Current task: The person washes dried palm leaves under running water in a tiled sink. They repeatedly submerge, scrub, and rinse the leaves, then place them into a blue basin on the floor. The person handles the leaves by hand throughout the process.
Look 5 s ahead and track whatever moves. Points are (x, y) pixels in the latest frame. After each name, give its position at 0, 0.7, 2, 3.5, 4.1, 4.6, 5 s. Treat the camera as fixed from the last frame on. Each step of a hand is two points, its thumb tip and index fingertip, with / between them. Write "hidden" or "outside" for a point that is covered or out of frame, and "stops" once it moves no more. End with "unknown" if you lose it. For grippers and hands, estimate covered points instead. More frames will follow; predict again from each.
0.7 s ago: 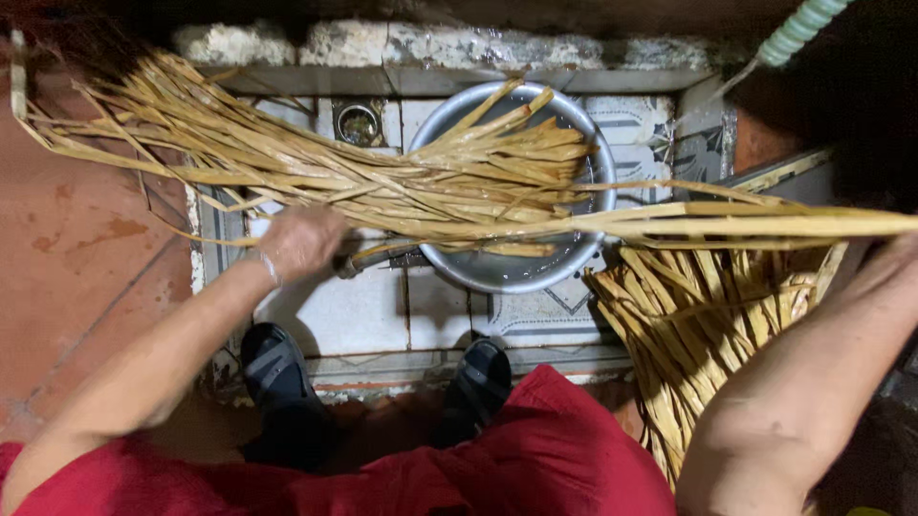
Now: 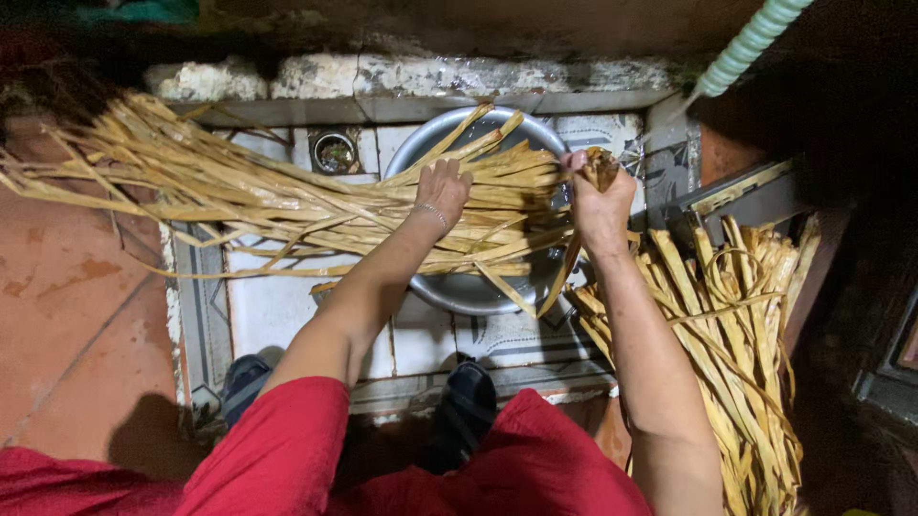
small bunch of dried palm leaves: (579, 226) (621, 186) (611, 168) (648, 190) (672, 214) (633, 218) (574, 198)
left hand: (461, 190)/(465, 183) (557, 188)/(552, 163) (623, 129)/(604, 161) (512, 257)/(503, 258) (411, 296)/(405, 294) (306, 287)/(297, 292) (247, 238)/(264, 211)
right hand: (574, 152)/(567, 160) (631, 133)/(632, 115) (633, 109)/(617, 97) (768, 111)/(772, 103) (852, 154)/(848, 151) (878, 140)/(863, 150) (669, 131)/(667, 135)

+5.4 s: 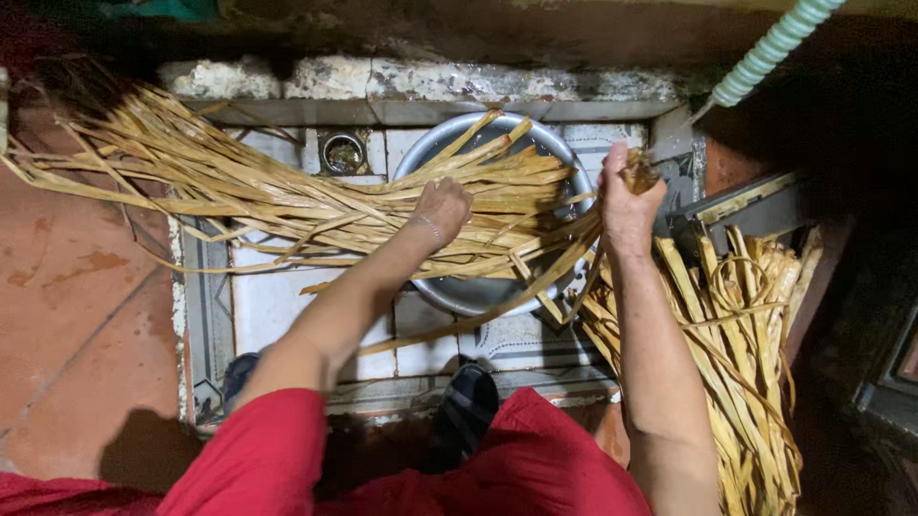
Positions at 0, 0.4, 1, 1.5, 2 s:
small bunch of dried palm leaves: (581, 241) (586, 246) (588, 218) (583, 203) (577, 194)
left hand: (460, 210)/(462, 205) (467, 178)/(466, 180) (610, 152)/(611, 155) (602, 142)/(598, 142) (568, 204)/(556, 206)
right hand: (615, 144)/(619, 165) (606, 168)/(601, 168) (630, 146)/(620, 127) (625, 117)/(620, 115) (627, 119)/(613, 123)

